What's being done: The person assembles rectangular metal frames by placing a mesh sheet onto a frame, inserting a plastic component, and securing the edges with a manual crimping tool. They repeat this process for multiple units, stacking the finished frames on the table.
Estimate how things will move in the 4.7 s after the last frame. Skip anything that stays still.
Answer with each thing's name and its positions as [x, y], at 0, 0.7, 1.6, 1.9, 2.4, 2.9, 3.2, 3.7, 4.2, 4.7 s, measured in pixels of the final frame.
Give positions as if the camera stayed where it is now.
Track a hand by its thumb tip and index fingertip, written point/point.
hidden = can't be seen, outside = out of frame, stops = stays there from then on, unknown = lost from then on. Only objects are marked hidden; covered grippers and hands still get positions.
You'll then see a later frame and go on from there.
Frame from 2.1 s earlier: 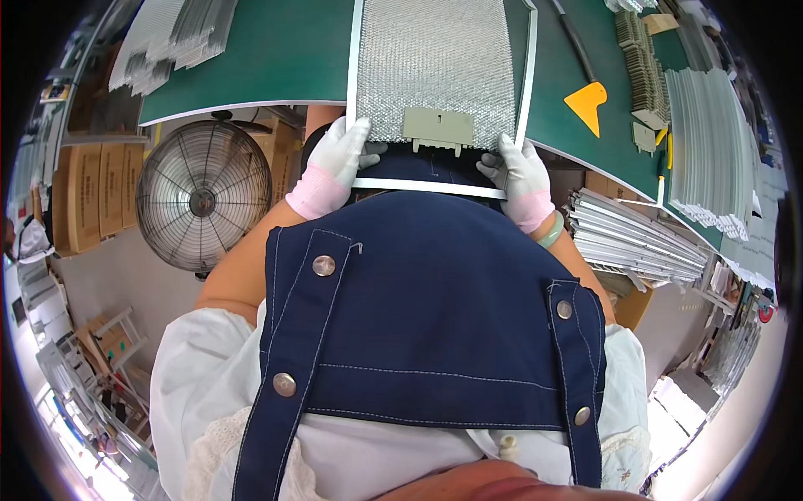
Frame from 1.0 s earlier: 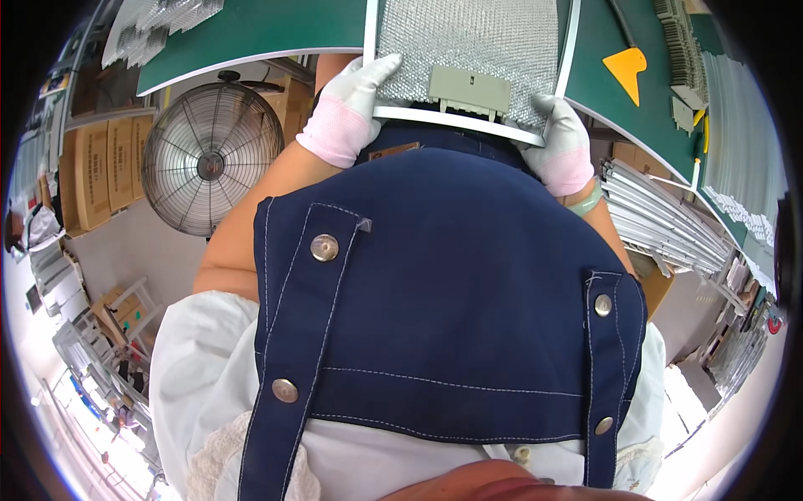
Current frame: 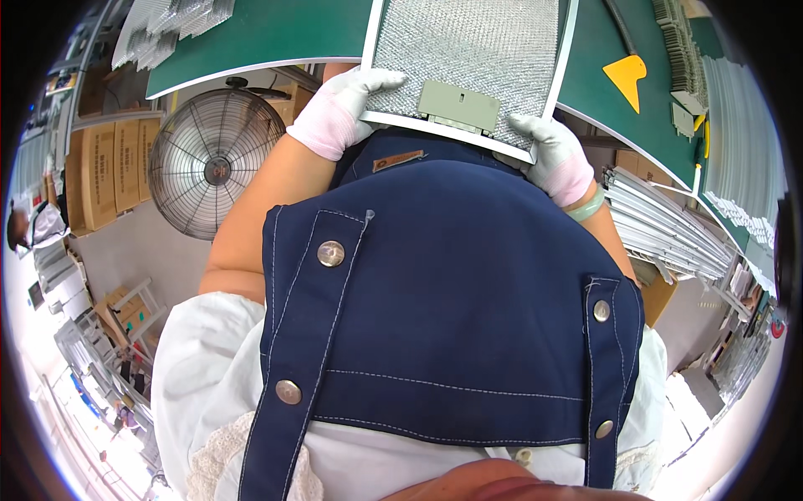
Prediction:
left hand: [402, 71]/[404, 67] [391, 71]/[403, 69] [381, 96]/[390, 87] [381, 107]/[381, 103] [375, 114]/[369, 120] [373, 112]/[393, 93] [375, 116]/[385, 90] [375, 96]/[393, 80] [380, 77]/[389, 71] [393, 87]/[396, 77]
right hand: [514, 112]/[500, 110] [522, 114]/[507, 98] [522, 121]/[507, 106] [520, 121]/[509, 104] [516, 122]/[505, 109] [515, 122]/[500, 105] [516, 124]/[505, 110] [515, 129]/[503, 108] [515, 125]/[500, 105] [523, 115]/[511, 95]

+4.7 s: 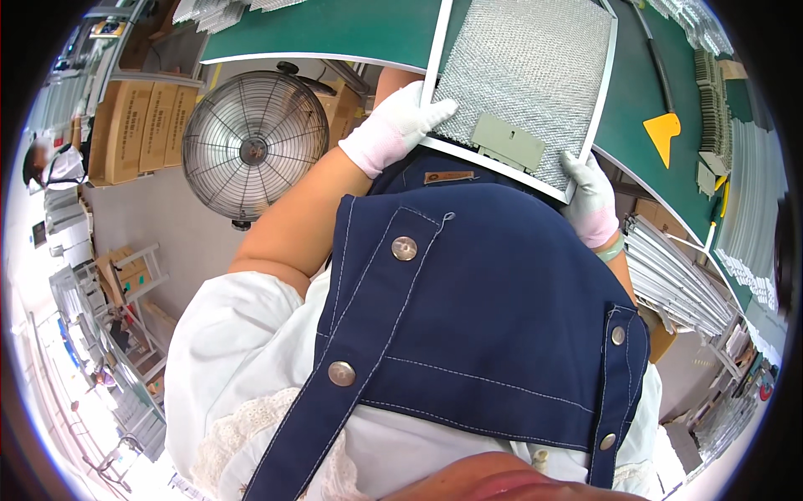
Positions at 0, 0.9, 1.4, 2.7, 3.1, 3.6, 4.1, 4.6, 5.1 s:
metal-framed mesh filter with plastic latch: [523, 78] [516, 86] [524, 82] [527, 79] [528, 72] [538, 75] [554, 69] [566, 68] [562, 81]
yellow plastic scraper: [662, 133] [662, 133] [662, 133] [670, 115] [488, 116] [473, 120] [501, 110] [515, 100] [648, 109]
left hand: [459, 107]/[460, 98] [432, 153]/[439, 152] [452, 101]/[463, 95] [459, 124]/[467, 103] [461, 106]/[470, 99] [460, 86]/[480, 96] [490, 123]/[502, 114] [491, 136]/[495, 129] [495, 118]/[495, 127]
right hand: [568, 156]/[558, 135] [566, 161]/[555, 145] [566, 158]/[555, 143] [696, 128]/[686, 122] [515, 139]/[518, 110] [500, 131]/[490, 96] [531, 125]/[526, 101] [550, 116]/[544, 96] [666, 136]/[688, 138]

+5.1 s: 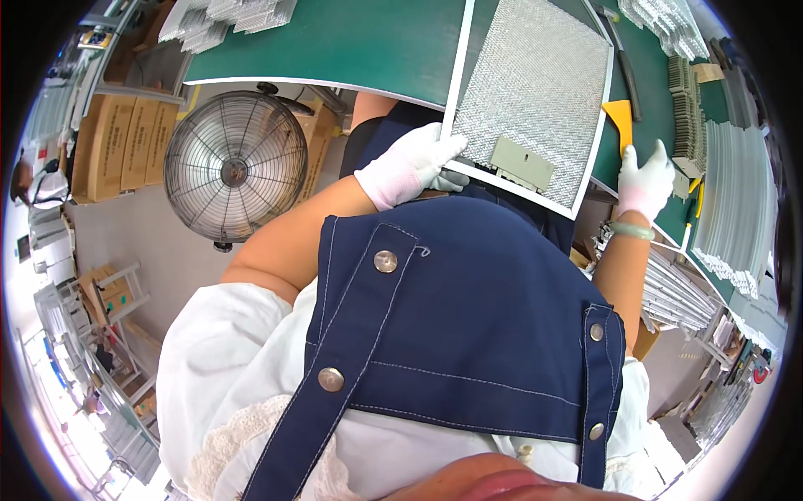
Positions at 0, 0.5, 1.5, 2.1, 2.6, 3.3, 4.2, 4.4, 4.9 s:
metal-framed mesh filter with plastic latch: [533, 100] [521, 95] [509, 97] [504, 103] [511, 106] [513, 70] [490, 83] [488, 83] [497, 105]
left hand: [469, 140]/[468, 147] [440, 114]/[447, 116] [451, 113]/[455, 111] [437, 133]/[442, 125] [444, 115]/[455, 118] [459, 93]/[464, 94] [432, 127]/[444, 126] [430, 106]/[436, 103] [439, 118]/[440, 122]
right hand: [638, 145]/[660, 145] [566, 166]/[548, 158] [571, 156]/[557, 144] [551, 176]/[540, 157] [574, 157]/[558, 148] [568, 137]/[563, 139] [555, 153]/[538, 155] [549, 152]/[539, 164] [565, 140]/[551, 138]

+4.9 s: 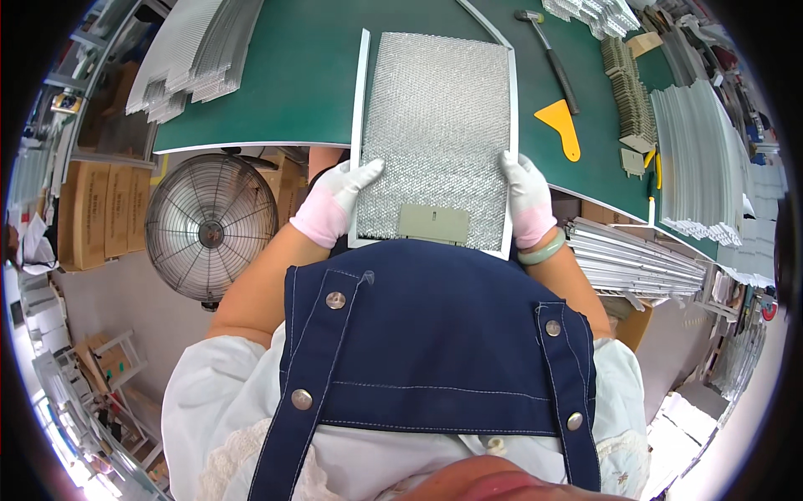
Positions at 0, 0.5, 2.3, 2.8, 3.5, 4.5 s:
left hand: [383, 160]/[386, 162] [381, 158]/[387, 161] [390, 146]/[391, 141] [376, 165]/[384, 158] [379, 167]/[380, 160] [380, 164]/[387, 155]
right hand: [504, 153]/[494, 154] [520, 117]/[511, 136] [493, 168]/[490, 170] [481, 176]/[476, 169] [473, 187]/[465, 188] [476, 177]/[466, 175]

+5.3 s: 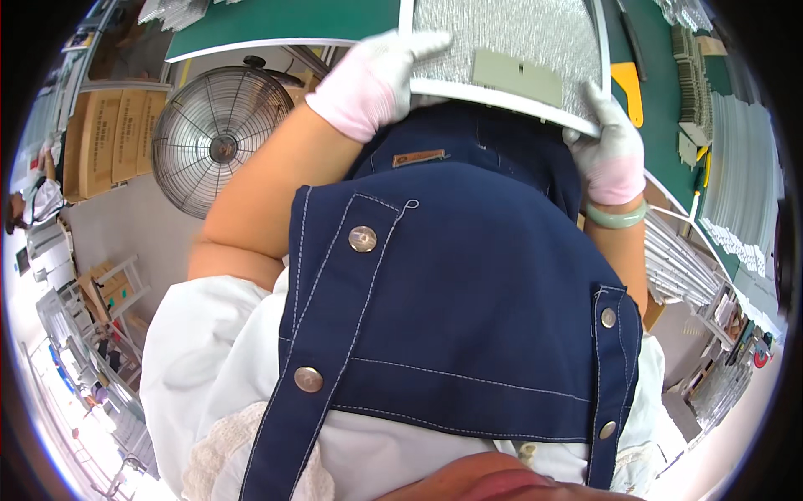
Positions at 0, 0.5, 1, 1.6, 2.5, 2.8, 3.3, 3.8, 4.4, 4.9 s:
metal-framed mesh filter with plastic latch: [507, 31] [495, 40] [515, 47] outside [567, 13] [559, 64] [543, 96] [516, 98] [501, 99] [549, 67]
left hand: [440, 75]/[451, 44] [426, 67]/[440, 62] [439, 59]/[455, 60] outside [526, 100]/[521, 101] [451, 165]/[457, 151] [608, 48]/[582, 15] outside outside [482, 137]/[469, 121]
right hand: [594, 86]/[579, 80] [572, 114]/[554, 102] [592, 98]/[573, 85] [626, 122]/[626, 83] [694, 97]/[670, 76] [662, 101]/[648, 98] [629, 63]/[641, 68] [592, 47]/[618, 63] [579, 44]/[602, 62] [668, 81]/[662, 103]

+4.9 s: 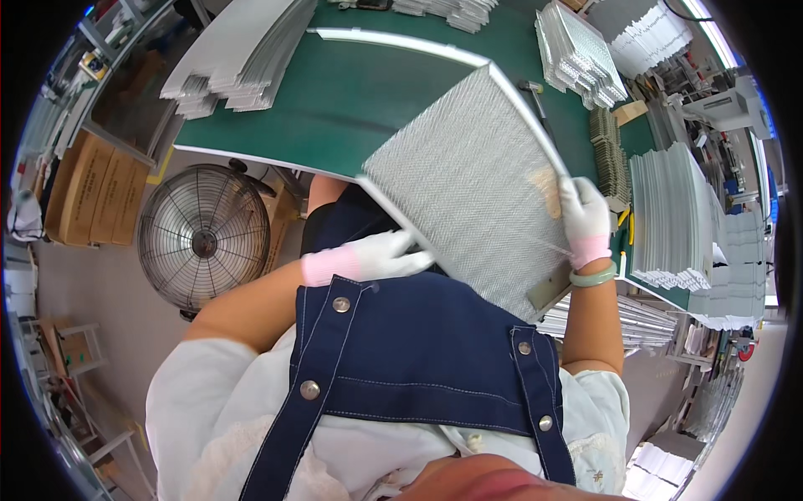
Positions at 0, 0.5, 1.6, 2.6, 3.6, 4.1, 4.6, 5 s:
metal-framed mesh filter with plastic latch: [477, 188] [439, 149] [427, 236] [429, 236] [435, 185] [517, 75] [514, 90] [511, 94]
left hand: [426, 251]/[417, 239] [435, 71]/[413, 60] [473, 160]/[454, 148] [453, 157]/[444, 143] [409, 124]/[390, 121] [452, 92]/[456, 79] [438, 131]/[443, 118] [410, 159]/[416, 143]
right hand: [570, 175]/[568, 193] [481, 292]/[478, 287] [489, 158]/[513, 165] [515, 167]/[526, 160] [569, 336]/[555, 310] [559, 116]/[564, 85] [498, 172]/[502, 145] [490, 182]/[496, 157]

